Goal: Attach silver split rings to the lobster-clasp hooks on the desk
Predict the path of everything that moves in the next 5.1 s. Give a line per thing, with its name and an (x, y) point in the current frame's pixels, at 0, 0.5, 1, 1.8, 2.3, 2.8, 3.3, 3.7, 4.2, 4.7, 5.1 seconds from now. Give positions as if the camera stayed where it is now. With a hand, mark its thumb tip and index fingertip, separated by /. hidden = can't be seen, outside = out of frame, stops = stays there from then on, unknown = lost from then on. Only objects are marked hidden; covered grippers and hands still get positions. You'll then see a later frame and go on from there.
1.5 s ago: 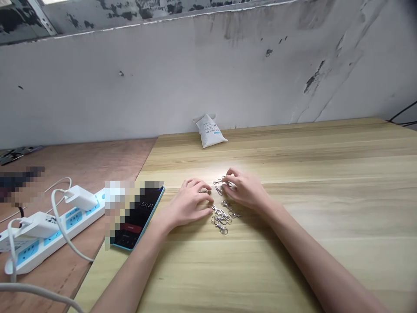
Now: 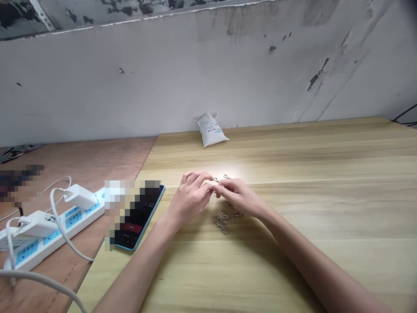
left hand: (210, 188)/(215, 190) (212, 187)/(214, 187) (212, 189)/(216, 191) (211, 189)/(213, 192) (208, 188)/(211, 190) (209, 190)/(211, 193) (207, 190)/(209, 194) (200, 189)/(202, 192) (200, 191)/(204, 192) (226, 204)/(230, 205) (218, 198)/(218, 202)
right hand: (214, 186)/(220, 200) (215, 181)/(219, 197) (216, 181)/(219, 195) (214, 181)/(217, 197) (214, 189)/(223, 202) (214, 190)/(209, 192) (217, 194)/(207, 195) (221, 187)/(212, 184) (217, 193)/(214, 183) (223, 181)/(218, 181) (223, 179)/(219, 182)

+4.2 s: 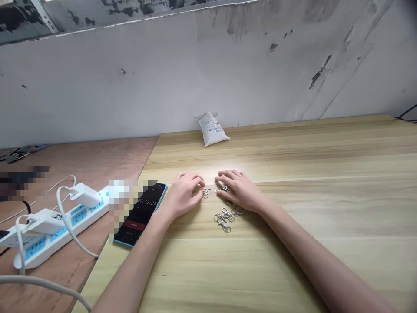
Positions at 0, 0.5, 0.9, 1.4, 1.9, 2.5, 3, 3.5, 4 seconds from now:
silver lobster clasp: hidden (229, 202) (222, 199) (215, 185) (213, 188) (214, 183) (224, 180) hidden hidden
left hand: (202, 190)/(205, 190) (227, 203)/(231, 203) (220, 196)/(219, 200) (214, 185)/(216, 188) (212, 187)/(216, 187) (208, 186)/(211, 187) (201, 188)/(203, 190) (225, 211)/(229, 208) (226, 210)/(228, 209)
right hand: (218, 192)/(215, 182) (224, 180)/(219, 180) (225, 178)/(220, 180) (214, 188)/(213, 193) (214, 190)/(215, 201) (218, 184)/(214, 184) (226, 178)/(221, 176) stops

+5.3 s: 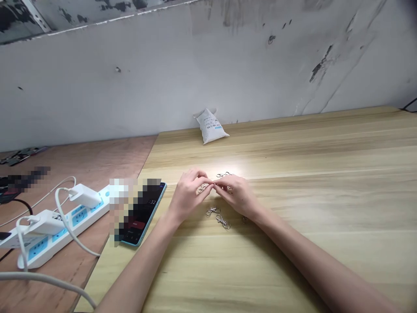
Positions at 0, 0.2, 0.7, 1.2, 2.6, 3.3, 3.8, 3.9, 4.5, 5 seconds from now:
silver lobster clasp: (214, 183) (213, 186) (212, 186) (214, 182) hidden (213, 185) (209, 184) (208, 184) (221, 177) (221, 181)
left hand: (212, 185)/(214, 185) (208, 185)/(211, 186) (210, 185)/(210, 188) (212, 184)/(214, 184) (215, 185)/(216, 187) (210, 185)/(213, 186) (204, 180)/(206, 181) (205, 180)/(208, 181) (211, 187)/(212, 191) (208, 196)/(204, 200)
right hand: (215, 185)/(209, 187) (213, 189)/(208, 190) (213, 188)/(205, 186) (216, 181)/(210, 179) (218, 184)/(207, 184) (214, 184)/(211, 189) (215, 188)/(212, 189) (215, 187)/(212, 186) (226, 175)/(224, 178) (224, 180)/(223, 183)

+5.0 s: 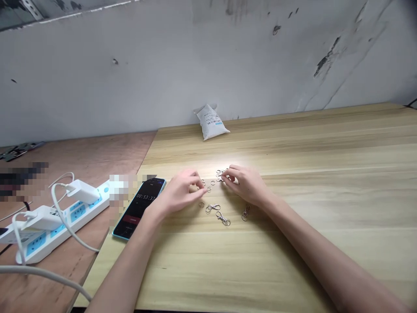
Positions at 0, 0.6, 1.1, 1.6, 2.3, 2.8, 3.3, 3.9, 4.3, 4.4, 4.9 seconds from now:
silver lobster clasp: (214, 208) (217, 209) (213, 192) (211, 187) (213, 180) (212, 182) (211, 178) (209, 184) (229, 170) (227, 170) hidden
left hand: (208, 193)/(204, 196) (210, 206)/(211, 211) (211, 192)/(214, 195) (207, 184)/(208, 185) (207, 185)/(207, 187) (206, 182)/(207, 185) (205, 177)/(206, 179) (205, 180)/(206, 182) (199, 191)/(202, 193) (199, 200)/(202, 192) (214, 214)/(217, 207)
right hand: (224, 177)/(224, 180) (221, 183)/(221, 187) (212, 195)/(213, 201) (212, 192)/(213, 195) (219, 179)/(217, 181) (212, 187)/(208, 191) (217, 185)/(212, 185) (211, 182)/(213, 185) (230, 168)/(229, 169) (231, 168)/(229, 169) (228, 170)/(225, 169)

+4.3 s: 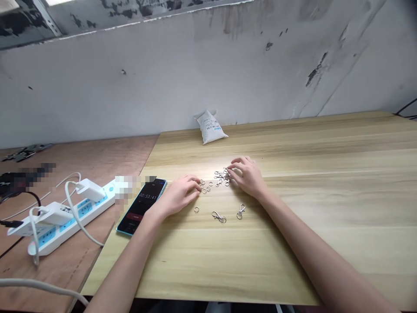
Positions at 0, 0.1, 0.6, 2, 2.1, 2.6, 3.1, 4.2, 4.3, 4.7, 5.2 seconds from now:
silver lobster clasp: (219, 217) (219, 217) (219, 218) (214, 180) (212, 182) (213, 183) (214, 182) (220, 177) (221, 178) hidden hidden
left hand: (198, 192)/(200, 194) (197, 200)/(200, 193) (212, 213)/(215, 207) (214, 176)/(213, 177) (214, 176)/(213, 177) (212, 179)/(212, 182) (208, 180)/(210, 182) (198, 183)/(200, 185) (198, 182)/(200, 184) (241, 218)/(237, 209) (232, 205)/(234, 206)
right hand: (228, 170)/(227, 172) (228, 170)/(227, 172) (225, 172)/(223, 171) (215, 176)/(211, 184) (215, 176)/(212, 185) (212, 180)/(213, 190) (217, 178)/(213, 180) (223, 175)/(222, 178) (223, 175)/(221, 177) (228, 170)/(225, 169) (227, 172)/(223, 172)

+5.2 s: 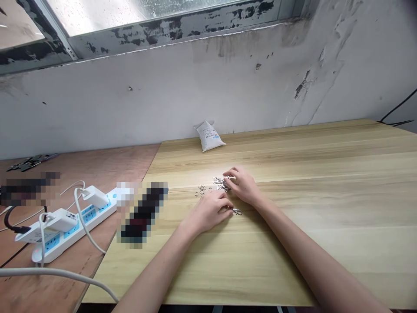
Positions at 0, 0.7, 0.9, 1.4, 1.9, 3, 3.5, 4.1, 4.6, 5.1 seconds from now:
silver lobster clasp: (236, 211) (213, 188) (212, 186) (211, 182) (212, 184) (212, 189) (208, 188) (212, 188) (215, 185) (227, 180)
left hand: (232, 210)/(234, 211) (211, 190)/(215, 192) (211, 185)/(214, 185) (210, 183)/(213, 181) (212, 187)/(214, 187) (209, 189)/(210, 190) (205, 185)/(206, 187) (208, 186)/(210, 187) (208, 189)/(210, 191) (205, 193)/(206, 196)
right hand: (226, 178)/(223, 178) (215, 192)/(208, 190) (213, 189)/(210, 193) (212, 186)/(209, 190) (213, 185)/(211, 189) (214, 189)/(214, 195) (209, 193)/(209, 198) (212, 190)/(214, 196) (217, 186)/(217, 189) (230, 177)/(228, 178)

